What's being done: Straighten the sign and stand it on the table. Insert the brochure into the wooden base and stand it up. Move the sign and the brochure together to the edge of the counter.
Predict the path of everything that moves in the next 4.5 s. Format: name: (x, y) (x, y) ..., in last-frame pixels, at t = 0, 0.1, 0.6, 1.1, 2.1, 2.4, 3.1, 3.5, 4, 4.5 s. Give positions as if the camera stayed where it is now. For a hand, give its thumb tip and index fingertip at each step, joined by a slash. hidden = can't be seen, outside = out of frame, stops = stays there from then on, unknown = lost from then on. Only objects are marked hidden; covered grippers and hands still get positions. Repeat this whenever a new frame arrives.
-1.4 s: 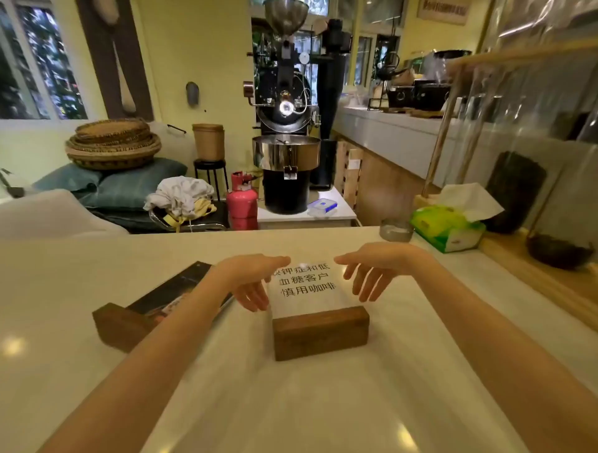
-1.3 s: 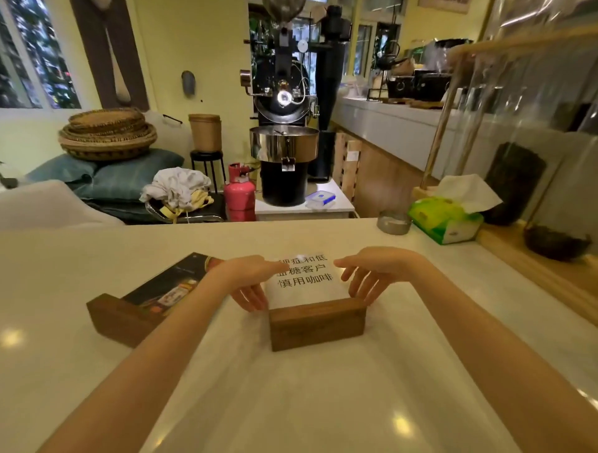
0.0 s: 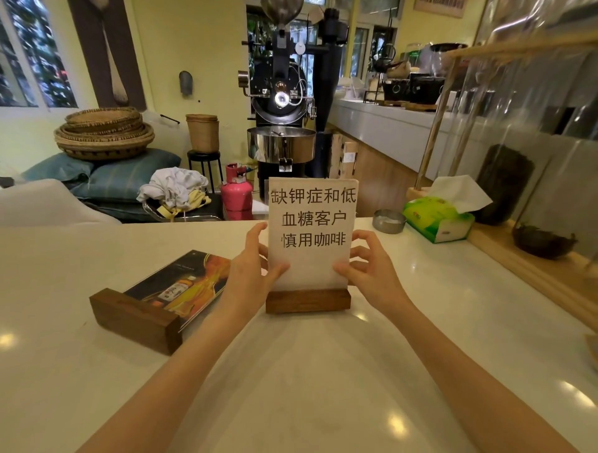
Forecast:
white Chinese text sign with wooden base: (310, 247) (311, 250) (313, 256) (314, 255) (314, 255) (314, 255) (314, 255) (314, 255) (321, 256) (413, 255)
black and orange brochure with wooden base: (168, 296) (168, 296) (168, 296) (168, 296) (175, 265) (183, 252) (184, 260) (190, 260) (206, 253) (313, 234)
left hand: (288, 263)/(266, 220) (288, 265)/(265, 223) (288, 271)/(265, 232) (196, 245)/(202, 258) (162, 254)/(164, 246) (171, 251)/(173, 238) (183, 266)/(174, 245) (209, 286)/(176, 238) (224, 279)/(190, 233) (316, 260)/(289, 219)
right hand: (334, 261)/(345, 238) (335, 263)/(347, 240) (334, 269)/(347, 251) (242, 274)/(238, 270) (202, 278)/(207, 277) (215, 275)/(217, 271) (227, 287)/(233, 267) (332, 270)/(355, 255) (338, 280)/(337, 252) (428, 282)/(426, 258)

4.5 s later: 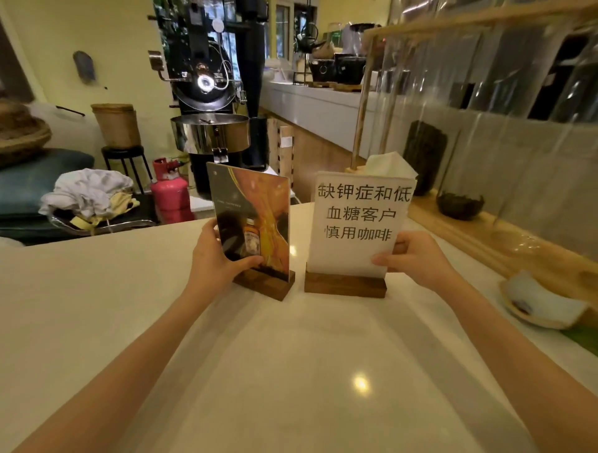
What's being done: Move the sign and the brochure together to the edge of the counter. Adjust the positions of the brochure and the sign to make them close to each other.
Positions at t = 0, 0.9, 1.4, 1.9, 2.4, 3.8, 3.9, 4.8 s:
white Chinese text sign with wooden base: (356, 236) (483, 227) (493, 224) stops
black and orange brochure with wooden base: (254, 231) (405, 198) (424, 193) (430, 191) (431, 191) (443, 183) stops
left hand: (262, 256)/(228, 217) (401, 224)/(380, 188) (417, 223)/(400, 181) (423, 219)/(409, 180) (425, 226)/(418, 223) (432, 229)/(424, 232) (436, 234)/(429, 235) (448, 241)/(446, 233)
right hand: (373, 260)/(368, 237) (497, 252)/(501, 239) (511, 246)/(518, 234) (509, 245)/(519, 233) (505, 146)/(511, 132) (450, 151)/(466, 161) (462, 146)/(476, 159) (498, 174)/(500, 167)

